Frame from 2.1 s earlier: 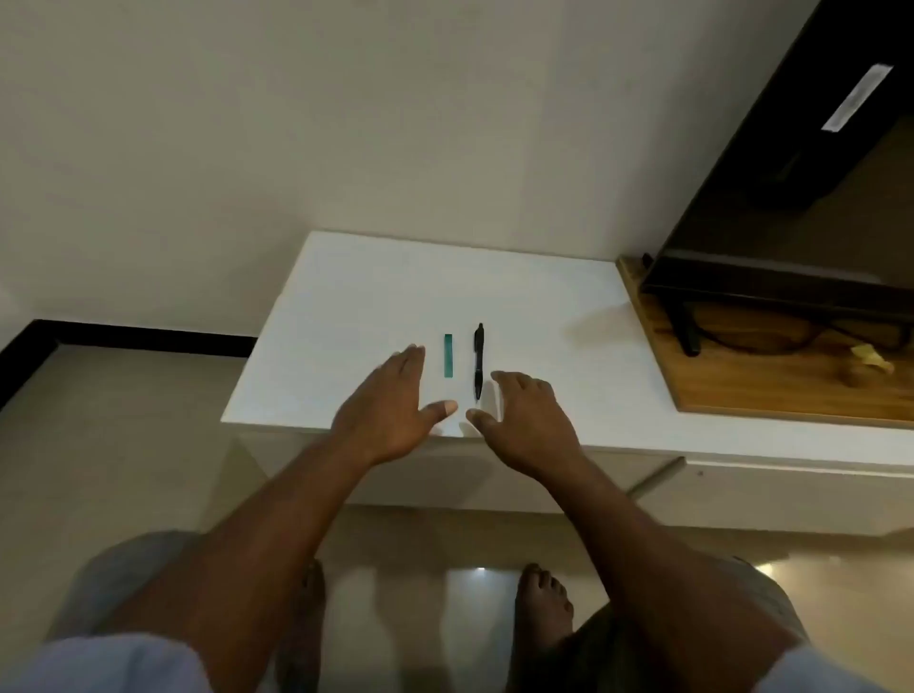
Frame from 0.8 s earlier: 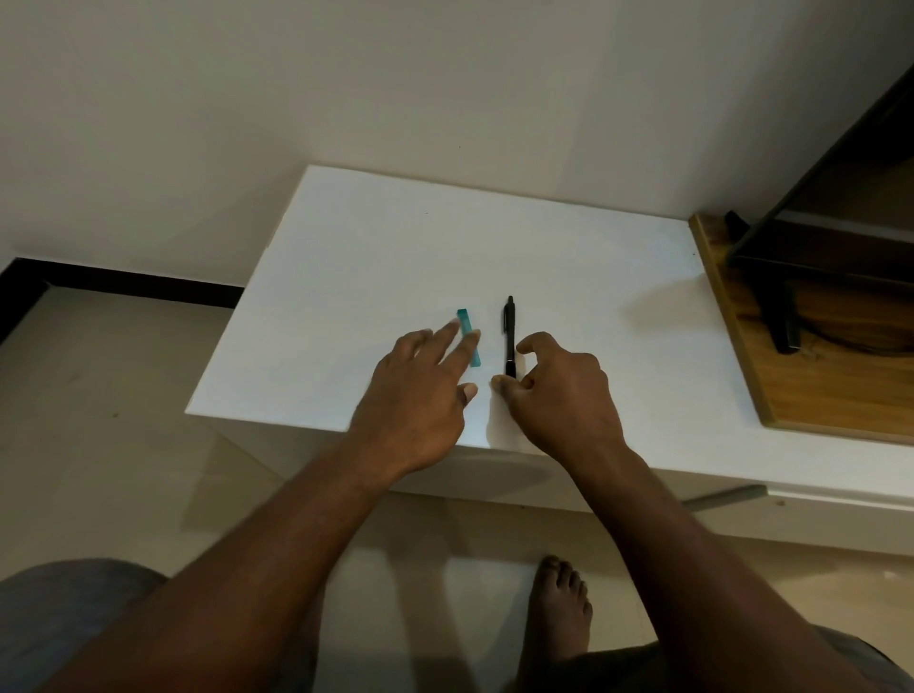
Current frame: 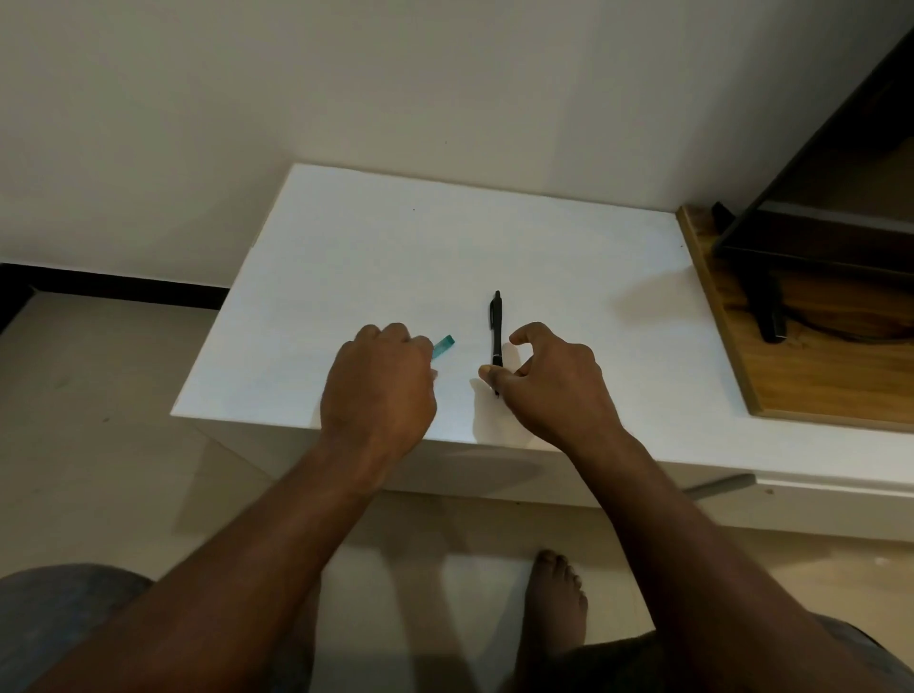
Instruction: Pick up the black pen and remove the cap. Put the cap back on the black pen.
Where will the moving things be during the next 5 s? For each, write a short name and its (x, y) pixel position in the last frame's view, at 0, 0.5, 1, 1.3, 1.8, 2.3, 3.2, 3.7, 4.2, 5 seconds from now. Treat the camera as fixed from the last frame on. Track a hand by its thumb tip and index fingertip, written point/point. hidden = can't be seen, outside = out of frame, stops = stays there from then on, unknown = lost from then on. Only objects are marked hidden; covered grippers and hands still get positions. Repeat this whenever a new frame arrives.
black mechanical pencil: (497, 340) (497, 340) (497, 340) (497, 340) (494, 343) (438, 335) (481, 350) stops
small black pencil cap: (497, 296) (497, 296) (497, 296) (497, 296) (480, 297) (426, 268) (522, 310) (547, 318) hidden hidden
left hand: (428, 365)/(416, 359) (424, 371)/(421, 369) (425, 366)/(419, 366) (427, 361)/(411, 345) (440, 355)/(415, 320) (441, 313)/(433, 334) (483, 346)/(495, 356) (479, 343)/(483, 358) (482, 348)/(479, 367) (483, 351)/(479, 348)
right hand: (483, 361)/(513, 331) (483, 361)/(512, 332) (482, 361)/(511, 334) (484, 366)/(511, 338) (501, 369)/(511, 338) (454, 382)/(451, 353) (524, 297)/(520, 315) (552, 307)/(548, 326) (572, 323)/(568, 325) (513, 290)/(512, 314)

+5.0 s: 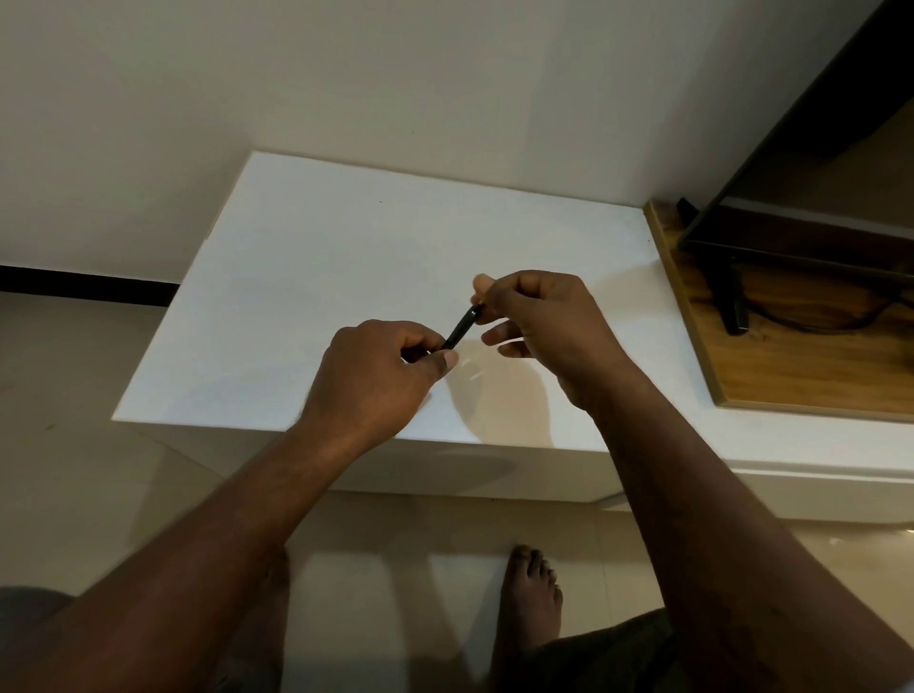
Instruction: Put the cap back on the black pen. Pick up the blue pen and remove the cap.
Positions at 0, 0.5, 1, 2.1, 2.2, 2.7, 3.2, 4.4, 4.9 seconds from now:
black mechanical pencil: (446, 347) (447, 353) (431, 342) (456, 353) (457, 352) (467, 339) (473, 371) (464, 383) (464, 383)
translucent teal lead case: (397, 354) (397, 354) (397, 354) (397, 354) (397, 354) (397, 354) (397, 354) (438, 340) (430, 341)
small teal case cap: (410, 340) (410, 340) (410, 340) (410, 340) (410, 340) (410, 340) (410, 340) (452, 309) (493, 281)
left hand: (450, 346)/(447, 342) (445, 350)/(445, 365) (438, 340)/(430, 359) (463, 360)/(457, 370) (463, 362)/(458, 372) (465, 361)/(460, 381) (405, 360)/(391, 334) (440, 337)/(437, 340) (435, 322)/(442, 332)
right hand: (481, 282)/(480, 308) (548, 271)/(538, 286) (518, 321)/(523, 326) (479, 290)/(481, 302) (485, 288)/(486, 300) (461, 306)/(466, 325) (454, 345)/(481, 350) (458, 307)/(453, 311) (503, 280)/(493, 281)

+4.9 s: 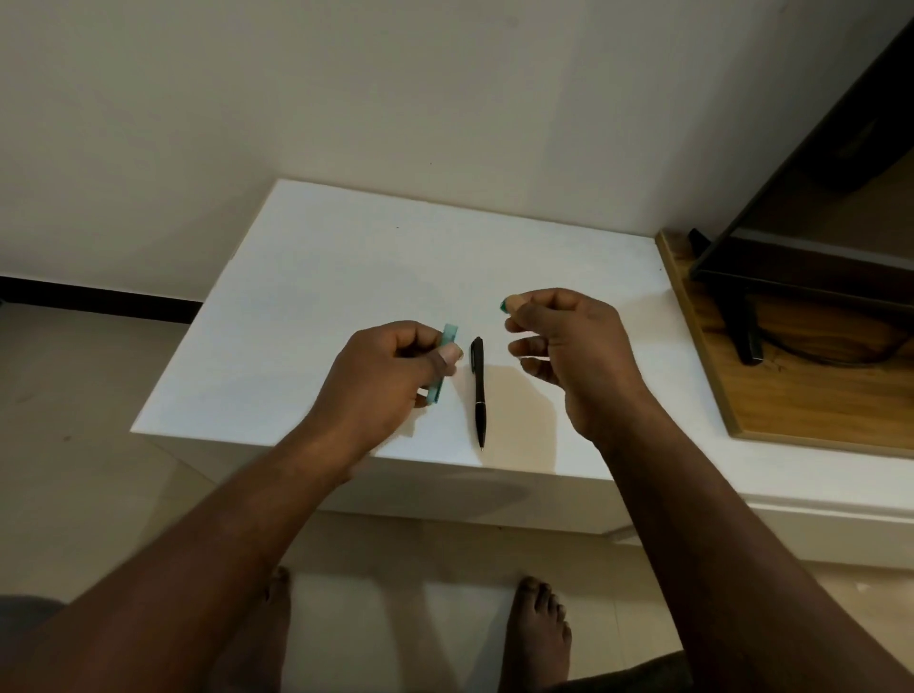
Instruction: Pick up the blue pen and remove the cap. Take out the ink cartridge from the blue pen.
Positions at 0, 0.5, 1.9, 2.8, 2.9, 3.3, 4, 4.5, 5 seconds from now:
translucent teal lead case: (443, 363) (415, 351) (456, 362) (434, 345) (426, 353) (447, 366) (453, 362) (455, 359) (456, 355)
small teal case cap: (506, 306) hidden (414, 363) stops
left hand: (448, 344)/(454, 354) (412, 333)/(432, 344) (379, 367)/(399, 307) (335, 285)/(439, 333) (334, 283)/(447, 335) (345, 284)/(454, 339) stops
right hand: (515, 305)/(505, 306) (466, 324)/(465, 328) (460, 335)/(459, 344) (446, 347)/(429, 332) (435, 357)/(420, 337) (435, 358)/(419, 330) (437, 354)/(429, 327) (448, 348)/(434, 327) (448, 349)/(436, 330)

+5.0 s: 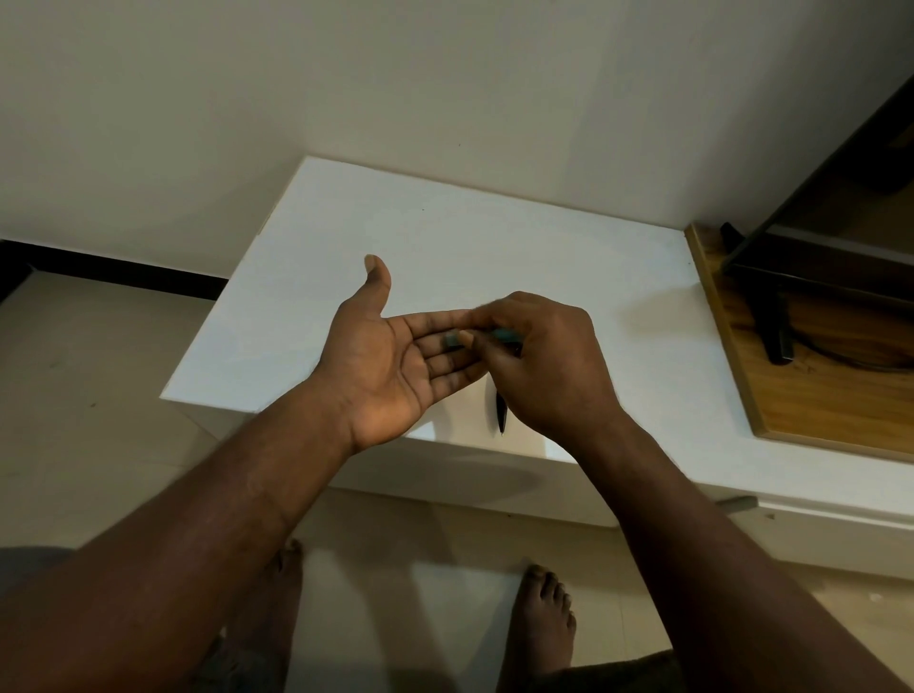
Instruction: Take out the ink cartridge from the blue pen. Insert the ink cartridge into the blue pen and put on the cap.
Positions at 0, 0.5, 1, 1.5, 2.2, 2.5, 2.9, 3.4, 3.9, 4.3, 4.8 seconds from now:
translucent teal lead case: (483, 337) (485, 337) (498, 323) (499, 321) (502, 319) (519, 324) (506, 322) (485, 336) (476, 341) (469, 339) (437, 313)
thin pencil lead: hidden hidden hidden hidden (435, 295) (406, 274) (436, 300) hidden hidden hidden hidden
left hand: (380, 257)/(477, 320) (403, 266)/(480, 320) (441, 311)/(463, 325) (441, 311)/(449, 319) (383, 267)/(401, 277) (359, 268)/(380, 272) (394, 274)/(410, 284) (416, 287)/(419, 292) (411, 305)/(434, 313) (457, 313)/(450, 342) (428, 310)/(430, 324)
right hand: (474, 332)/(463, 312) (475, 331)/(465, 319) (494, 313)/(480, 310) (493, 312)/(481, 308) (494, 307)/(484, 305) (523, 310)/(507, 305) (515, 315)/(505, 291) (494, 324)/(485, 301) (485, 327)/(482, 306) (481, 329)/(485, 308) (477, 325)/(478, 311)

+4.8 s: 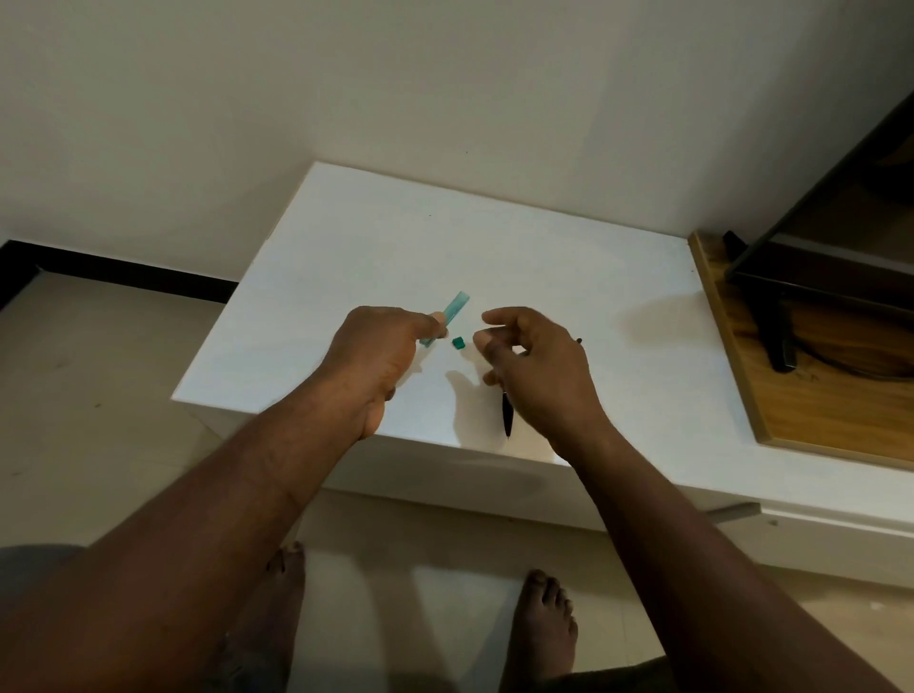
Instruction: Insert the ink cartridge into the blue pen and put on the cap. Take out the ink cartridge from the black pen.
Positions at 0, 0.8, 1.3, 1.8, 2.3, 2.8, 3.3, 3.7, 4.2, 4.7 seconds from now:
black mechanical pencil: (507, 410) (507, 410) (507, 410) (507, 410) (507, 410) (507, 410) (507, 410) (507, 410) (530, 386) (496, 370)
translucent teal lead case: (446, 317) (451, 316) (471, 330) (477, 333) (472, 334) (472, 338) (473, 340) (441, 344) stops
small teal case cap: (458, 343) hidden hidden (504, 316) (500, 326) (495, 324) (494, 325) (456, 327) stops
left hand: (437, 314)/(438, 328) (444, 308)/(444, 326) (459, 327)/(457, 335) (460, 328)/(457, 336) (453, 321)/(452, 329) (457, 329)/(455, 338) (452, 346)/(454, 357) (440, 353)/(406, 377) (456, 347)/(433, 372) (467, 312)/(464, 346)
right hand: (485, 330)/(486, 315) (491, 371)/(472, 361) (515, 315)/(520, 307) (516, 321)/(511, 309) (511, 329)/(505, 322) (503, 324)/(499, 317) (505, 312)/(514, 318) (491, 366)/(519, 345) (504, 374)/(518, 349) (473, 358)/(478, 344)

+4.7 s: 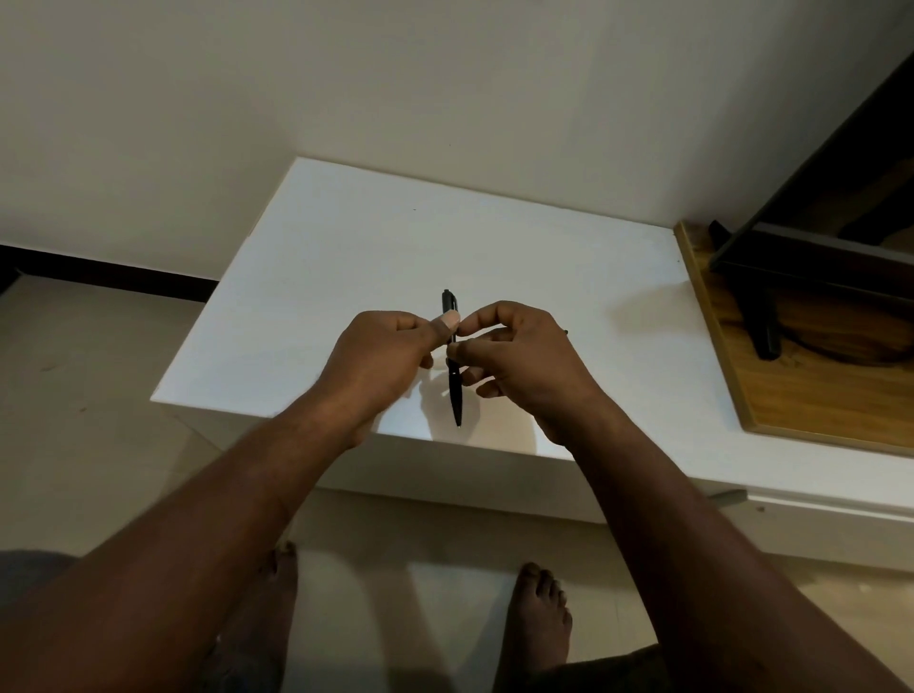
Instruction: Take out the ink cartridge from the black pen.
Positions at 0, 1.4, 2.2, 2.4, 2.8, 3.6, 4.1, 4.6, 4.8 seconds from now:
black mechanical pencil: (453, 357) (411, 416) (383, 458) (347, 534) (341, 612) (348, 541) (351, 536) (357, 537) (361, 535)
left hand: (449, 306)/(448, 340) (447, 375)/(415, 387) (409, 422)/(392, 398) (381, 490)/(359, 476) (357, 567)/(350, 573) (348, 541)/(339, 535) (353, 538)/(344, 525) (361, 544)/(352, 539) (351, 552)/(340, 539)
right hand: (457, 352)/(462, 338) (435, 416)/(461, 417) (408, 499)/(426, 505) (396, 541)/(411, 543) (404, 561)/(414, 569) (390, 543)/(396, 548) (407, 540)/(406, 540) (401, 551)/(400, 555) (402, 555)/(404, 558)

